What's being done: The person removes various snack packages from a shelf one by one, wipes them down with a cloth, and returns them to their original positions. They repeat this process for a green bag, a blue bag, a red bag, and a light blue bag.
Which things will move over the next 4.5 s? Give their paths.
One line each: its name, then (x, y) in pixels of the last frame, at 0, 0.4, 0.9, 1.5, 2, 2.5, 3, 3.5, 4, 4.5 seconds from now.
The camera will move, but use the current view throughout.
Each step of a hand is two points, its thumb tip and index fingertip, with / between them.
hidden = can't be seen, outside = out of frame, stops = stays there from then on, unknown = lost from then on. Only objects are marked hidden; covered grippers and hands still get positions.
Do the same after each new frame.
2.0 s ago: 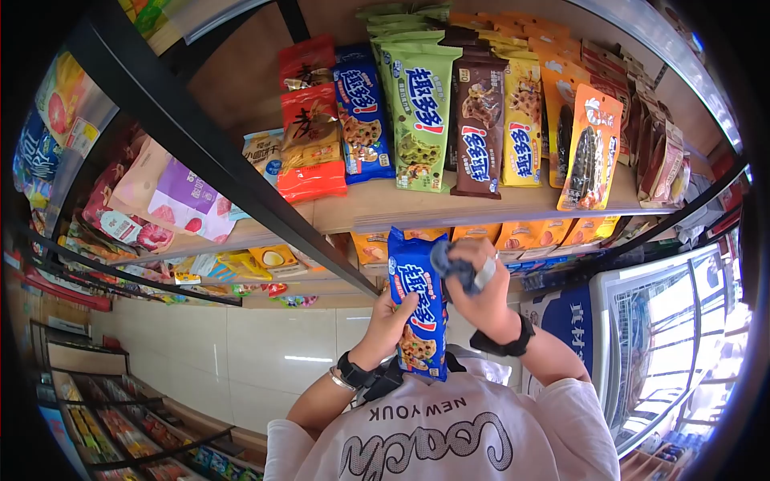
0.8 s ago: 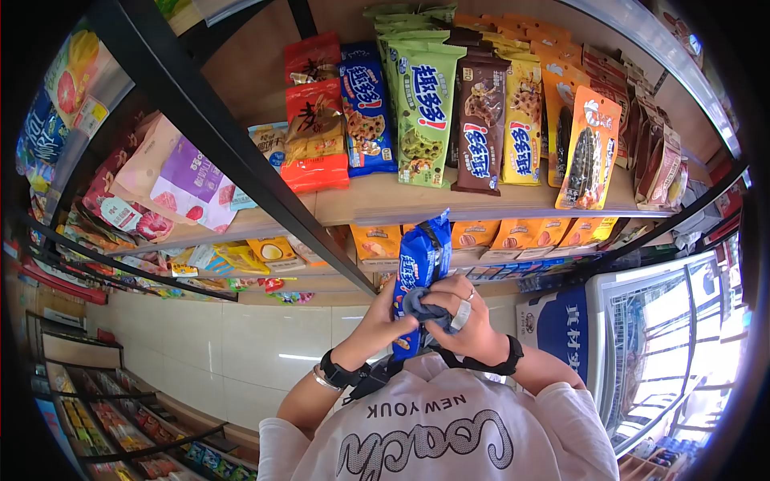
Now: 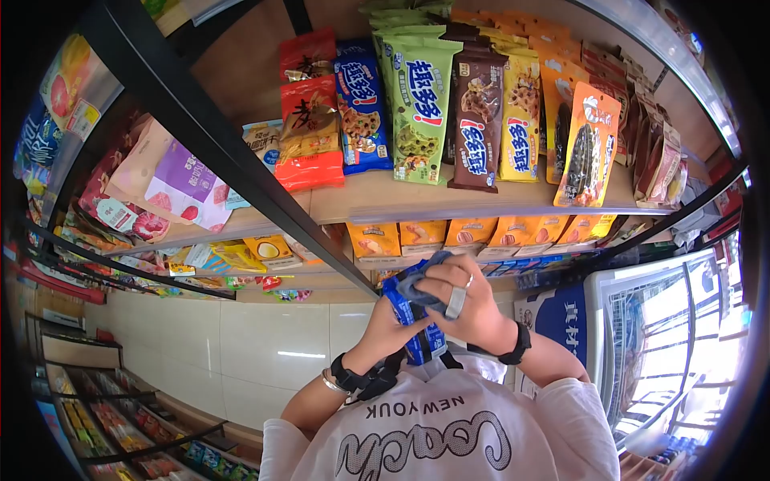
blue cookie package: (414, 308) (387, 274) (401, 286) (409, 285) (386, 229) (370, 174) (336, 115) (345, 111) (362, 114) (355, 123)
gray cleaning cloth: (423, 284) (425, 318) (438, 294) (456, 284) (430, 281) (413, 241) (392, 180) (401, 166) (396, 188) (390, 203)
left hand: (434, 320)/(424, 277) (407, 287)/(398, 257) (411, 301)/(407, 268) (427, 304)/(411, 263) (409, 257)/(372, 215) (396, 219)/(338, 161) (375, 142)/(303, 103) (392, 136)/(326, 115) (365, 156)/(328, 128) (307, 219)/(300, 206)
right hand: (430, 306)/(420, 289) (436, 338)/(422, 323) (438, 308)/(437, 289) (445, 290)/(446, 270) (403, 309)/(422, 254) (375, 256)/(389, 202) (366, 202)/(376, 150) (390, 175)/(398, 140) (397, 202)/(389, 179) (391, 218)/(382, 194)

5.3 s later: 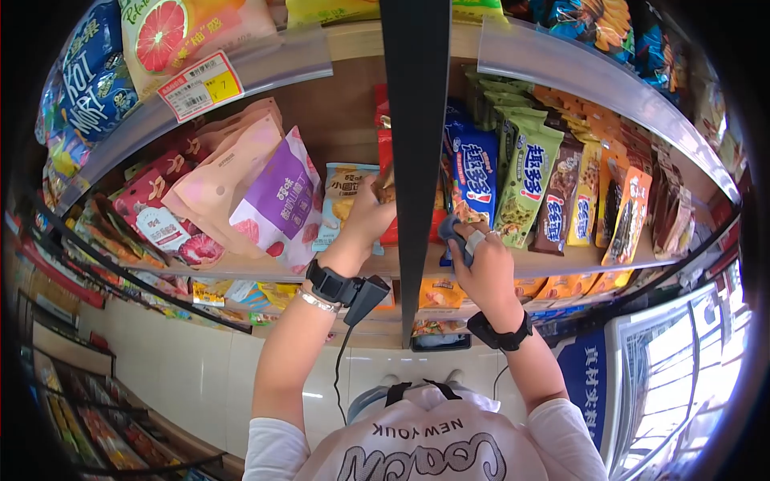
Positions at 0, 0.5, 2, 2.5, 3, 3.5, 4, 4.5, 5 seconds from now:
gray cleaning cloth: (456, 236) (457, 244) (396, 351) (348, 336) (370, 306) (358, 333) (348, 364) (394, 346) (406, 380)
red snack bag: (389, 183) (399, 181) (347, 324) (362, 321) (359, 338) (360, 333) (340, 310) (348, 336) (357, 346)
left hand: (414, 196)/(400, 183) (412, 182)/(401, 173) (335, 332)/(342, 302) (362, 351)/(359, 316) (365, 364)/(365, 337) (361, 357)/(363, 326) (346, 338)/(342, 315) (348, 353)/(350, 325) (354, 354)/(353, 316)
right hand: (455, 243)/(458, 229) (451, 249)/(457, 235) (365, 354)/(379, 329) (353, 355)/(349, 333) (365, 326)/(358, 308) (366, 348)/(356, 332) (349, 381)/(341, 373) (393, 351)/(391, 337) (396, 377)/(392, 360)

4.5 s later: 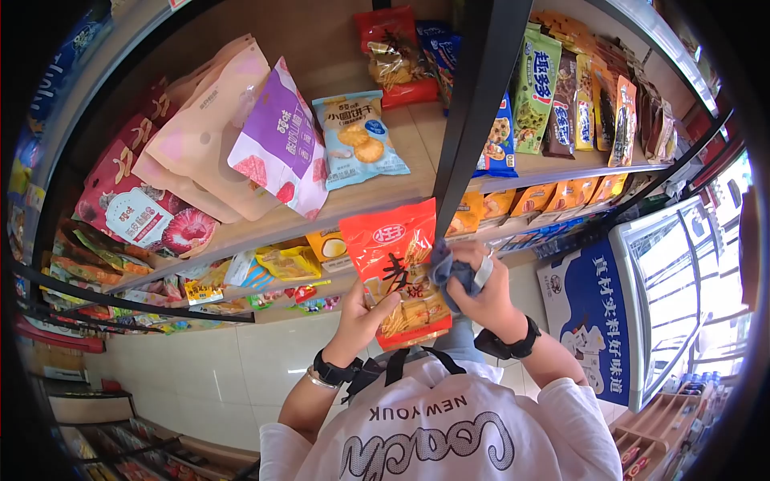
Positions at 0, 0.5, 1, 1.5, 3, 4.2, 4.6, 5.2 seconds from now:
gray cleaning cloth: (452, 271) (470, 307) (441, 292) (405, 294) (378, 307) (450, 311) (457, 309) (458, 308)
red snack bag: (397, 274) (411, 283) (409, 255) (400, 261) (306, 267) (408, 266) (419, 267) (418, 271)
left hand: (396, 297)/(388, 265) (405, 295)/(390, 252) (408, 310)/(399, 272) (410, 316)/(386, 263) (359, 328)/(316, 284) (375, 390)/(389, 354) outside outside
right hand: (451, 278)/(449, 260) (458, 308)/(451, 288) (429, 303)/(432, 282) (411, 302)/(406, 286) (367, 352)/(372, 300) (417, 345)/(419, 302) (426, 339)/(431, 293) (428, 334)/(432, 286)

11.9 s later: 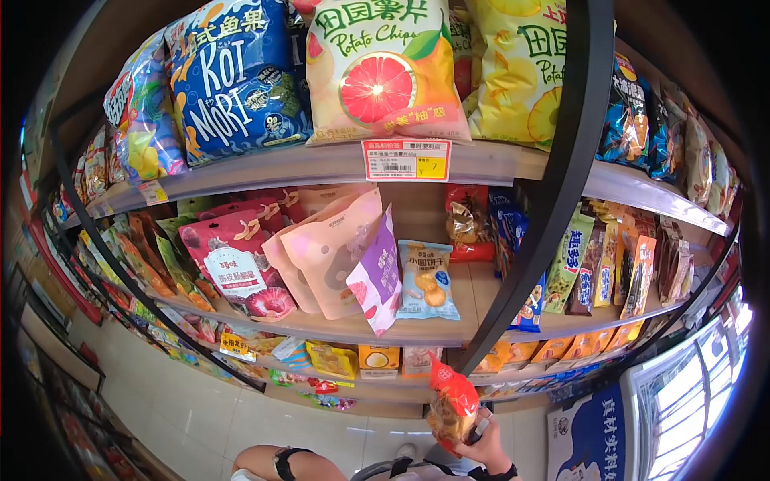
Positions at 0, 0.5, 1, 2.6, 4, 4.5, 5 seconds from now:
gray cleaning cloth: (476, 428) (470, 428) (463, 428) (460, 425) (427, 424) (433, 424) (438, 424)
red snack bag: (451, 403) (444, 403) (437, 403) (432, 402) (394, 402) (400, 402) (406, 403)

